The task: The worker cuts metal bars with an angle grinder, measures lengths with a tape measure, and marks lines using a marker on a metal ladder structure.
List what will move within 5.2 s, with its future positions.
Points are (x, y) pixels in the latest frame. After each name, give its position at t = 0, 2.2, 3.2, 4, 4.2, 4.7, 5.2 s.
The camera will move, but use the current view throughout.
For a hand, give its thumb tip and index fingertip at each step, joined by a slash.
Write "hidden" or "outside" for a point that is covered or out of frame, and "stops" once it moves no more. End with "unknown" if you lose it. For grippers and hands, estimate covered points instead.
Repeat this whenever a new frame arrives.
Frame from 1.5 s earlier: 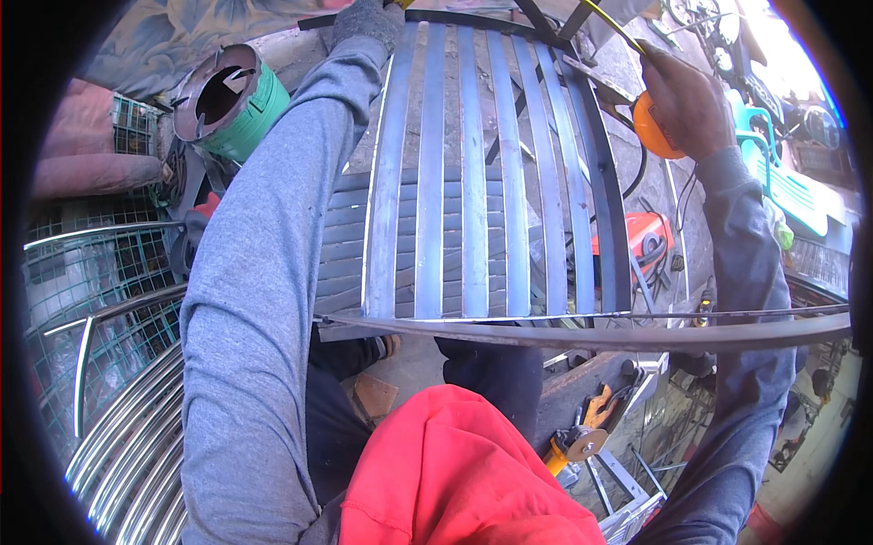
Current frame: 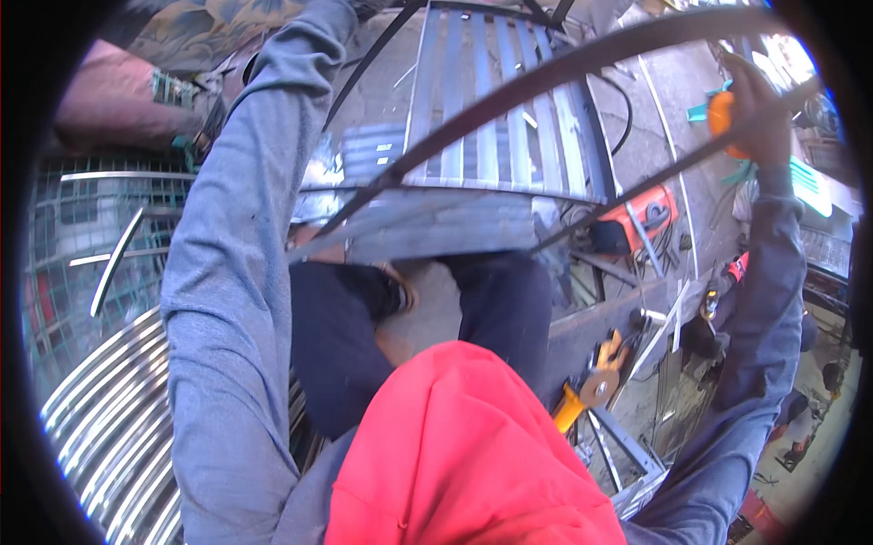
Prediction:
orange tape measure with yellow blade: (726, 123) (410, 115) (652, 281) (619, 253) (576, 207) (324, 239) (407, 223)
left hand: outside (397, 143)/(396, 116) (379, 147)/(371, 128) (383, 147)/(374, 131) (383, 133)/(378, 116) (349, 122)/(348, 101) (376, 140)/(373, 128)

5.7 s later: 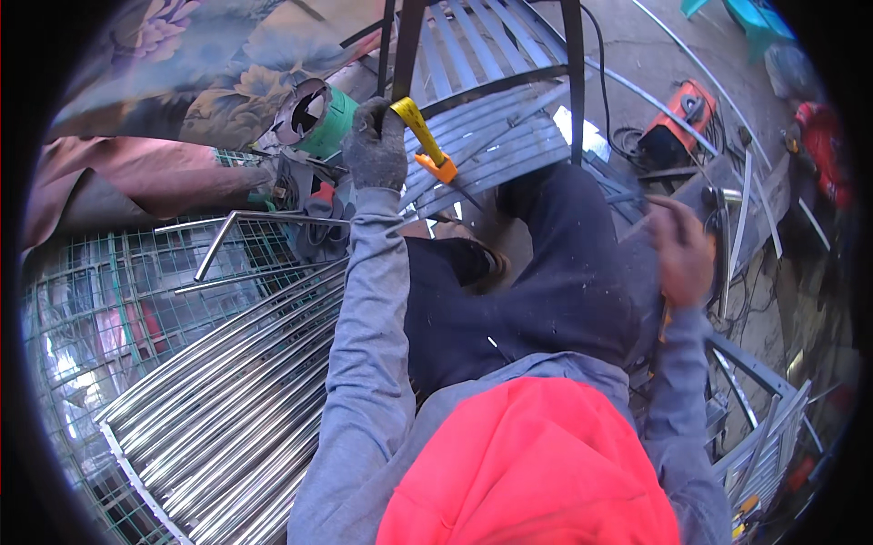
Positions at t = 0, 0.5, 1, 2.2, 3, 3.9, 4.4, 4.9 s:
orange tape measure with yellow blade: (438, 166) (441, 163) (447, 161) (439, 163) (436, 169) (523, 195) (568, 68) (410, 65)
white and red marker: hidden hidden (695, 315) (697, 297) (629, 204) (535, 159) hidden hidden
left hand: (391, 112)/(384, 105) (400, 111)/(392, 104) (380, 107)/(376, 97) (372, 103)/(369, 97) (384, 108)/(378, 98) (402, 105)/(394, 100) stops
right hand: (661, 215)/(657, 203) (692, 302)/(698, 296) (687, 314)/(693, 306) (695, 294)/(695, 293) (609, 206)/(609, 201) (509, 186)/(520, 165) (515, 47)/(520, 17) (430, 4)/outside

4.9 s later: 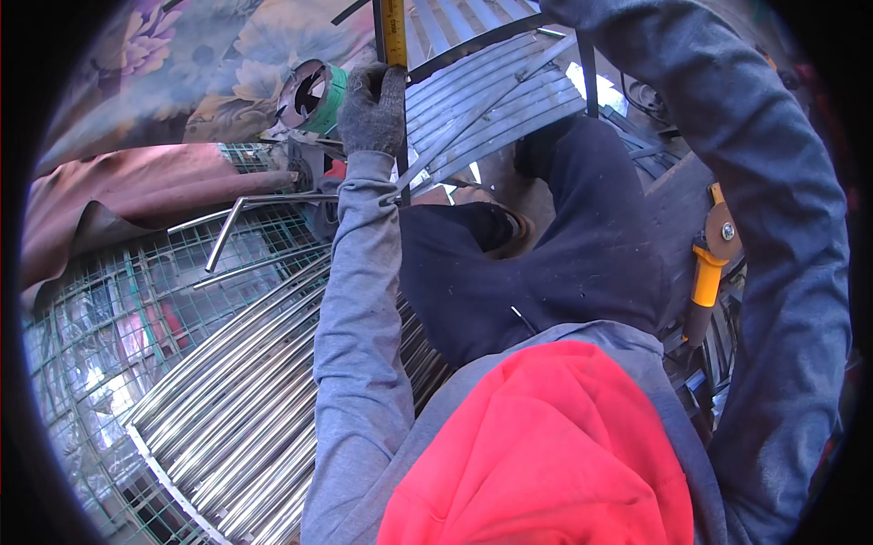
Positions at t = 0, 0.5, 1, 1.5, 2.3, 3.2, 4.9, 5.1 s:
orange tape measure with yellow blade: (393, 27) (390, 32) (388, 37) (386, 27) (386, 28) (431, 64) (490, 110) (488, 111)
left hand: (400, 72)/(387, 73) (393, 72)/(381, 71) (388, 74)/(382, 66) (391, 54)/(369, 48) (387, 27)/outside (386, 33)/outside (393, 23)/outside (385, 27)/outside
right hand: outside outside outside outside outside (437, 5)/(431, 7) outside outside

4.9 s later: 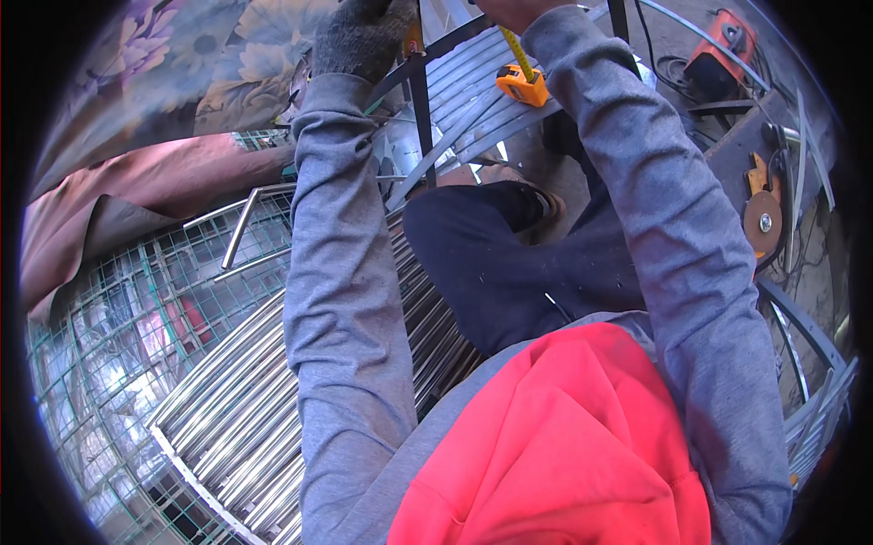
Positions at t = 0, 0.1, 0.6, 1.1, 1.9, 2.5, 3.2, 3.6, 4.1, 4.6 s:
orange tape measure with yellow blade: (522, 86) (519, 87) (517, 90) (530, 85) (528, 85) (527, 84) (523, 85) (522, 83) (473, 10) (522, 88)
white and red marker: hidden hidden (473, 23) (443, 114) (425, 93) (431, 94) (432, 89) (451, 112) (500, 101) (443, 34)
left hand: outside outside (402, 3)/outside (394, 7)/outside (396, 12)/outside (406, 14)/outside (399, 13)/outside (404, 12)/outside (407, 11)/outside outside
right hand: outside outside outside (405, 101)/(416, 95) (402, 66)/(400, 80) (404, 68)/(404, 83) (409, 65)/(410, 76) (412, 94)/(428, 95) (450, 56)/(435, 46) (420, 12)/outside

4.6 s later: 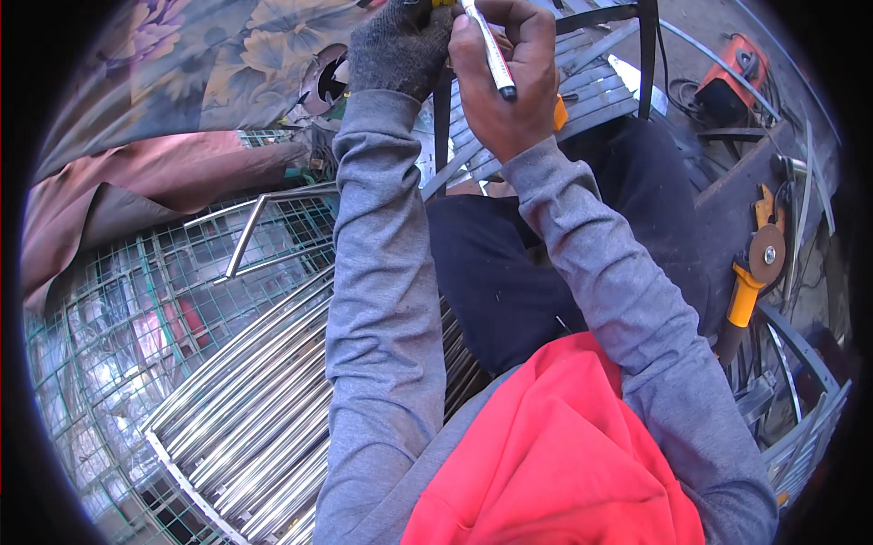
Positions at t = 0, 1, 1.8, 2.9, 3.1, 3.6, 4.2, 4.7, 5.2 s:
orange tape measure with yellow blade: (558, 113) hidden hidden (519, 118) (516, 115) (499, 105) (496, 101) stops
white and red marker: (488, 49) (520, 37) (527, 38) (639, 64) (622, 12) outside stops
left hand: (461, 8)/outside (458, 5)/outside (463, 6)/outside (444, 59)/(431, 32) (448, 65)/(440, 38) (446, 73)/(437, 42) stops
right hand: (468, 23)/(489, 8) (484, 6)/outside (491, 2)/outside (585, 22)/outside outside outside outside outside outside

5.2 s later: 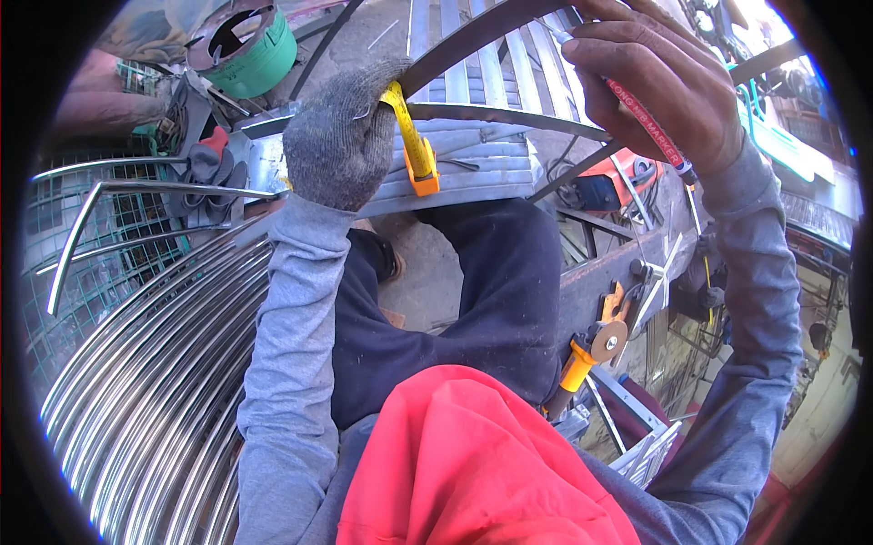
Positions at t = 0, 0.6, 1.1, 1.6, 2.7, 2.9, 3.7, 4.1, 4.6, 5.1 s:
orange tape measure with yellow blade: (423, 168) (421, 165) (432, 187) (428, 182) (540, 309) (546, 316) (590, 358) stops
white and red marker: (641, 116) (640, 115) (613, 253) (584, 357) (606, 374) (594, 355) (603, 369) (596, 330) (597, 329) (596, 383)
small dark marker cap: hidden hidden hidden hidden hidden hidden (581, 333) (534, 309) (552, 334) (526, 311)
left hand: (384, 102)/(400, 65) (380, 104)/(400, 66) (381, 117)/(410, 75) (400, 178)/(417, 170) (548, 295)/(562, 270) (551, 300)/(559, 282) (590, 350)/(593, 327) (522, 299)/(539, 293) (542, 325)/(554, 311) (507, 290)/(535, 299)
right hand: (580, 75)/(585, 59) (586, 77)/(586, 55) (587, 222)/(583, 205) (580, 341)/(573, 327) (599, 365)/(609, 359) (582, 348)/(595, 341) (582, 354)/(605, 347) (574, 322)/(638, 304) (578, 313)/(643, 301) (612, 376)/(579, 350)

